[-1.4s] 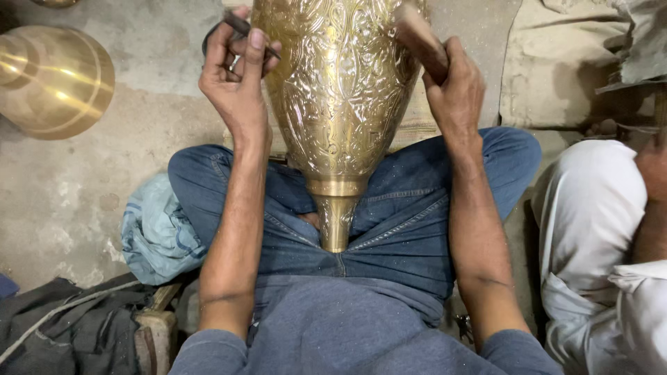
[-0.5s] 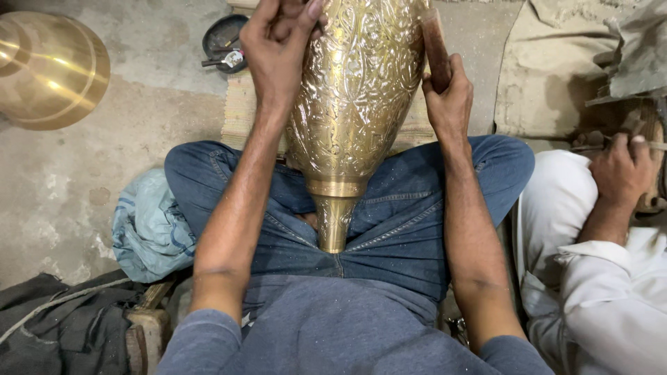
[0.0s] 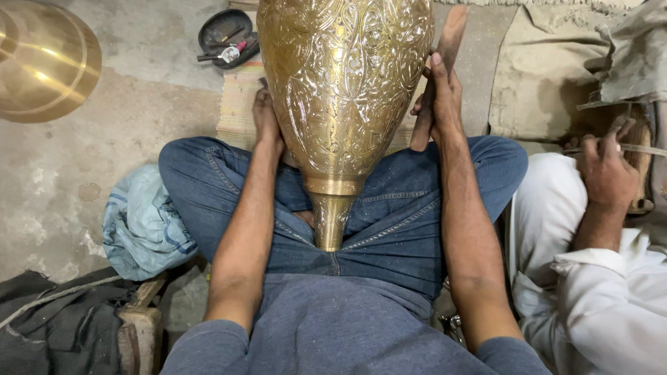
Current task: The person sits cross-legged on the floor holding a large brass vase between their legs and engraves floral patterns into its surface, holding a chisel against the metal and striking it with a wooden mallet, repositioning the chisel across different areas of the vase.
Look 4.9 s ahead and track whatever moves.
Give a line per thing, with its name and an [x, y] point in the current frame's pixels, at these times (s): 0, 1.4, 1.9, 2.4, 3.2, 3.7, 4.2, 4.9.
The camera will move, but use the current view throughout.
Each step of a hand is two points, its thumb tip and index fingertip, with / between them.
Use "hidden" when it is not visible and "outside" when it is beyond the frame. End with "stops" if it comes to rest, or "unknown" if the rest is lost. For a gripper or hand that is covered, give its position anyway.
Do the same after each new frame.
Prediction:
small dark metal chisel: hidden [329, 15] [344, 18] [356, 37] [360, 37] stops
wooden stick mallet: [439, 75] [437, 78] [443, 72] [428, 56] [480, 46] [475, 50] [455, 41] [465, 48]
left hand: [268, 77]/[278, 69] [334, 31]/[329, 7] [346, 30]/[339, 15] [356, 52]/[357, 20] [357, 54]/[364, 22] stops
right hand: [434, 42]/[430, 44] [418, 68]/[431, 69] [425, 95]/[450, 59] [425, 76]/[441, 51] [458, 34]/[474, 33] [447, 46]/[473, 42] [467, 59]/[480, 31] [458, 57]/[476, 21]

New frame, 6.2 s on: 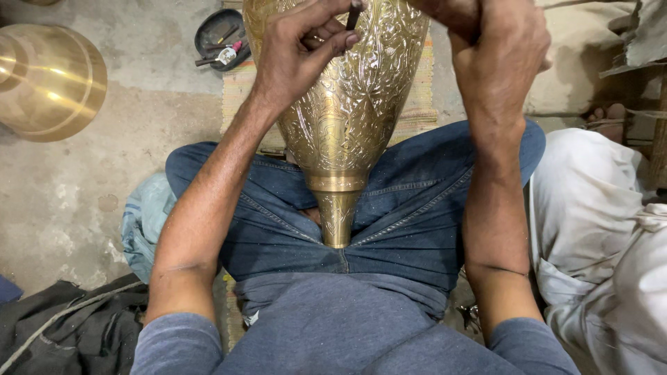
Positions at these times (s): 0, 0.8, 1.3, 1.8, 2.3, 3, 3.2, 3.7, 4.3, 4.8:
wooden stick mallet: [454, 16] [429, 21] [435, 19] [434, 23] [442, 25] [450, 16] [481, 21] [455, 20] [469, 25] [466, 24]
left hand: [352, 37]/[352, 1] [352, 39]/[353, 4] [356, 38]/[361, 5] [359, 41]/[363, 7] [361, 42]/[364, 11] [349, 36]/[352, 3] [353, 39]/[355, 4] [351, 32]/[353, 1] [353, 35]/[354, 6] [356, 34]/[357, 6]
right hand: [463, 20]/[480, 7] [445, 35]/[452, 10] [445, 30]/outside [446, 36]/[460, 16] [446, 42]/[462, 21] [452, 29]/[468, 13] outside [459, 31]/[469, 6] [438, 19]/[453, 28] [444, 27]/[470, 20]

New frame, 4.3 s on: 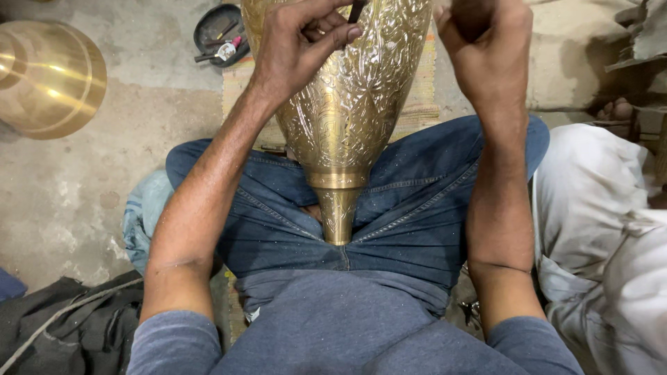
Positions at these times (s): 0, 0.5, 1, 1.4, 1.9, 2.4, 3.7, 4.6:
wooden stick mallet: [472, 18] [469, 16] [476, 18] [429, 22] [429, 23] [428, 22] [432, 13] [466, 19]
right hand: [441, 12]/[455, 21] [447, 20]/[473, 12] [445, 22]/[472, 1] [450, 36]/[461, 25] [449, 37]/[465, 24] [444, 38]/[462, 29] [454, 34]/[459, 7] [437, 27]/outside

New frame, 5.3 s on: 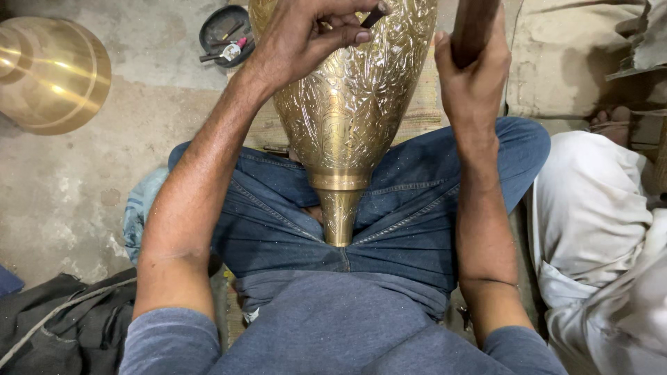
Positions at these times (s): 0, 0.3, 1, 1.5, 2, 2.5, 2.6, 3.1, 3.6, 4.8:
small dark metal chisel: [371, 18] [360, 8] [359, 13] [361, 12] [363, 11] [366, 11] [366, 12] [355, 4] [359, 9] [361, 9]
wooden stick mallet: [472, 28] [438, 25] [466, 8] [447, 16] [443, 18] [460, 20] [471, 23] [431, 21] [454, 4] [467, 13]
left hand: [364, 40]/[377, 7] [361, 21]/[357, 11] [360, 27]/[358, 7] [360, 28]/[352, 25] [361, 29]/[353, 26] [362, 31]/[353, 24] [362, 32]/[354, 25] [358, 16]/[350, 6] [359, 26]/outside [361, 25]/[356, 18]
right hand: [442, 38]/[472, 10] [448, 49]/[458, 34] [466, 10]/outside [455, 26]/[468, 15] [457, 34]/[466, 9] [462, 37]/outside [450, 32]/[471, 4] [454, 49]/[463, 29] [469, 0]/outside [453, 18]/[462, 21]

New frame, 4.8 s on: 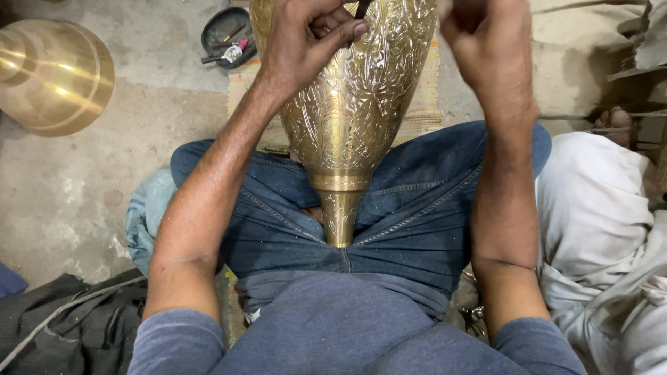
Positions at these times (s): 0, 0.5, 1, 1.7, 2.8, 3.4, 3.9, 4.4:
wooden stick mallet: [467, 15] [462, 19] [465, 16] [449, 13] [462, 14] [471, 8] [470, 11] [472, 4]
right hand: [453, 19]/[462, 22] [457, 28]/[457, 17] [474, 25]/[479, 18] [454, 20]/[457, 14] [456, 22]/[465, 25] [466, 13]/[477, 10] [466, 22]/[466, 18] [463, 13]/[462, 8]

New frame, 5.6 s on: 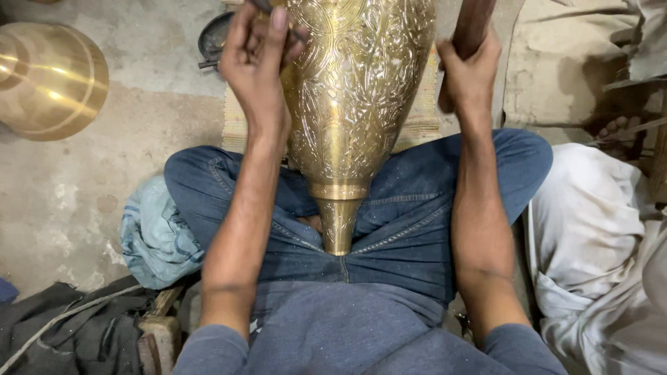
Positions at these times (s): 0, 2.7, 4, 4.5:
small dark metal chisel: [279, 21] [335, 57] stops
wooden stick mallet: [469, 36] hidden outside hidden
left hand: [281, 22]/[273, 2] [345, 64]/[328, 58] [342, 66]/[319, 48] [343, 65]/[320, 42]

